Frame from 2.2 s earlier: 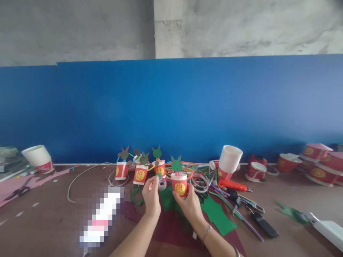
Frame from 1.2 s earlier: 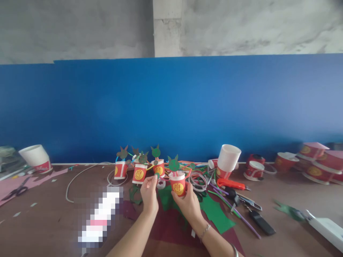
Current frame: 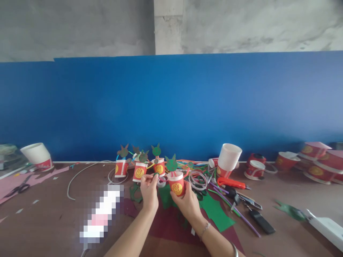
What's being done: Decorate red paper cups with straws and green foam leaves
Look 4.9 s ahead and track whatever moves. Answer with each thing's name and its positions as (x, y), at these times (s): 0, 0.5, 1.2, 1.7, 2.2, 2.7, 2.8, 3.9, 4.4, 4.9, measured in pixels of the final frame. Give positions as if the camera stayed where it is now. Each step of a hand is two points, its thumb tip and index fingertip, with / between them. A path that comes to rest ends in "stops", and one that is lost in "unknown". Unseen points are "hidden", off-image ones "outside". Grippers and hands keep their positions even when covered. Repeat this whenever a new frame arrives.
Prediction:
red paper cup with green foam head and straw arms: (176, 183) (175, 185) (174, 186) (178, 182) (173, 186) (171, 188) (171, 188) (171, 193) (173, 201) (174, 200)
left hand: (158, 174)/(152, 178) (158, 174)/(156, 171) (158, 173)/(157, 180) (159, 174)/(159, 170) (160, 174)/(160, 175) (159, 174)/(159, 174) (159, 174)/(158, 174) (161, 175)/(162, 176) (168, 179)/(168, 178) (169, 180)/(170, 179)
right hand: (174, 191)/(181, 184) (173, 192)/(179, 185) (172, 193)/(179, 184) (174, 189)/(181, 184) (172, 195)/(178, 183) (171, 198)/(175, 185) (171, 198)/(175, 185) (188, 175)/(184, 174) (180, 177)/(177, 181) (182, 177)/(178, 177)

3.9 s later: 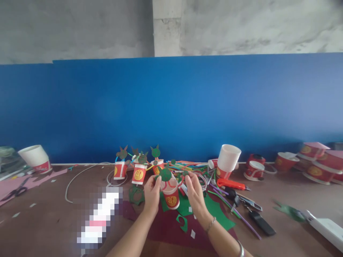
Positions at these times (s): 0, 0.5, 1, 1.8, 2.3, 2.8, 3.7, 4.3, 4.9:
red paper cup with green foam head and straw arms: (171, 195) (173, 203) (174, 202) (173, 202) (177, 206) (174, 202) (172, 200) (168, 182) (169, 183)
left hand: (161, 177)/(162, 177) (168, 181)/(168, 180) (169, 181)/(169, 181) (166, 179)/(167, 178) (171, 182)/(172, 182) (165, 178)/(167, 179) (160, 176)/(163, 175) (173, 187)/(160, 170) (173, 188)/(162, 170)
right hand: (187, 176)/(184, 175) (180, 179)/(177, 183) (181, 179)/(177, 179) (180, 179)/(176, 184) (182, 181)/(182, 190) (182, 178)/(179, 185) (184, 177)/(178, 182) (179, 180)/(180, 182) (178, 181)/(178, 187)

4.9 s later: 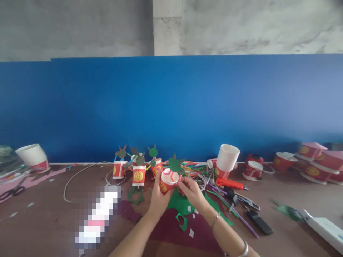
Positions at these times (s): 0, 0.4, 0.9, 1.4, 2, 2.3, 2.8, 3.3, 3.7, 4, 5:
red paper cup with green foam head and straw arms: (168, 182) (168, 182) (173, 185) (170, 184) (172, 185) (177, 183) (173, 189) (175, 188) (173, 190) (174, 190) (171, 196)
left hand: (172, 187)/(161, 169) (171, 187)/(160, 170) (172, 192)/(170, 174) (171, 188)/(162, 172) (178, 192)/(157, 171) (167, 184)/(155, 170) (162, 182)/(164, 176) (164, 180)/(165, 178) (164, 180)/(166, 181) stops
right hand: (177, 181)/(177, 186) (180, 180)/(177, 179) (179, 185)/(183, 191) (178, 181)/(180, 182) (170, 190)/(170, 177) (175, 182)/(174, 174) (173, 188)/(172, 178) (174, 188)/(172, 179) (173, 192)/(171, 181) (174, 191)/(171, 180) (170, 196)/(168, 185)

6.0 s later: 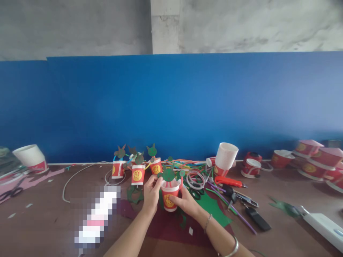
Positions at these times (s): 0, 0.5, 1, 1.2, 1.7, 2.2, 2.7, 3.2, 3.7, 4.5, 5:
red paper cup with green foam head and straw arms: (170, 196) (171, 193) (172, 189) (172, 189) (163, 154) (151, 150) (149, 152) stops
plain red paper cup: hidden hidden hidden hidden hidden hidden hidden hidden (224, 156) (203, 142) (164, 183)
left hand: (162, 178)/(162, 182) (158, 176)/(163, 175) (159, 176)/(163, 177) (159, 176)/(162, 176) (160, 179)/(162, 178) (150, 181)/(151, 178) (144, 178)/(142, 175) (152, 179)/(152, 177) (168, 192)/(175, 192) (167, 191)/(165, 180) (170, 187)/(159, 176)
right hand: (168, 197)/(166, 187) (171, 189)/(168, 183) (173, 186)/(170, 182) (174, 185)/(171, 180) (162, 152)/(163, 150) (149, 151)/(153, 148) (149, 153)/(152, 153) (164, 156)/(163, 151) (231, 153)/(228, 156) (212, 144)/(209, 147) (186, 184)/(182, 179)

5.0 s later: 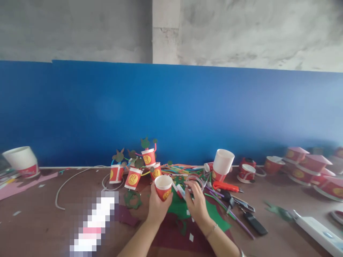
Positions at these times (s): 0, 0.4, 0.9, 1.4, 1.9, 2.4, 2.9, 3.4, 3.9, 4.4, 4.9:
plain red paper cup: (163, 188) (163, 187) (164, 187) (164, 186) (162, 185) (177, 195) (171, 190) (178, 198) (169, 188) (174, 193) (171, 188)
black-handled scissors: (191, 194) (191, 194) (191, 194) (191, 194) (191, 194) (191, 194) (191, 194) (191, 194) (194, 195) (194, 195) (197, 200)
left hand: (170, 192)/(159, 180) (170, 191)/(161, 180) (169, 188)/(160, 179) (169, 188)/(161, 179) (169, 190)/(160, 180) (179, 203)/(173, 182) (174, 197)/(164, 177) (180, 207)/(171, 179) (173, 194)/(159, 174) (176, 200)/(165, 177) (173, 194)/(161, 175)
right hand: (186, 189)/(182, 183) (190, 192)/(185, 190) (186, 193)/(182, 193) (182, 194)/(179, 192) (183, 186)/(181, 189) (187, 185)/(184, 187) (194, 194)/(191, 191) (194, 192)/(192, 192) (196, 197)/(191, 194) (196, 194)/(192, 192) (201, 210)/(194, 203)

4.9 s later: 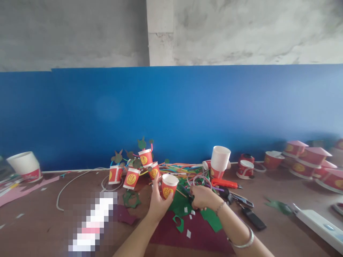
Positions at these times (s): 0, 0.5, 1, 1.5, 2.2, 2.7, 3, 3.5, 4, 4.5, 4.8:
black-handled scissors: (190, 194) (200, 196) (182, 191) (182, 200) (183, 215) (185, 215) (183, 215) (184, 215) (187, 218) (184, 215) (184, 216)
left hand: (170, 192)/(158, 174) (169, 190)/(162, 175) (172, 192)/(165, 178) (169, 191)/(168, 193) stops
right hand: (199, 207)/(192, 200) (197, 203)/(200, 198) (176, 195)/(177, 188) (177, 203)/(179, 202) (180, 213)/(178, 219) (183, 207)/(179, 216) (180, 210)/(179, 219) (183, 207)/(180, 216) (177, 215)/(183, 220) (179, 209)/(182, 219) (178, 211)/(181, 218)

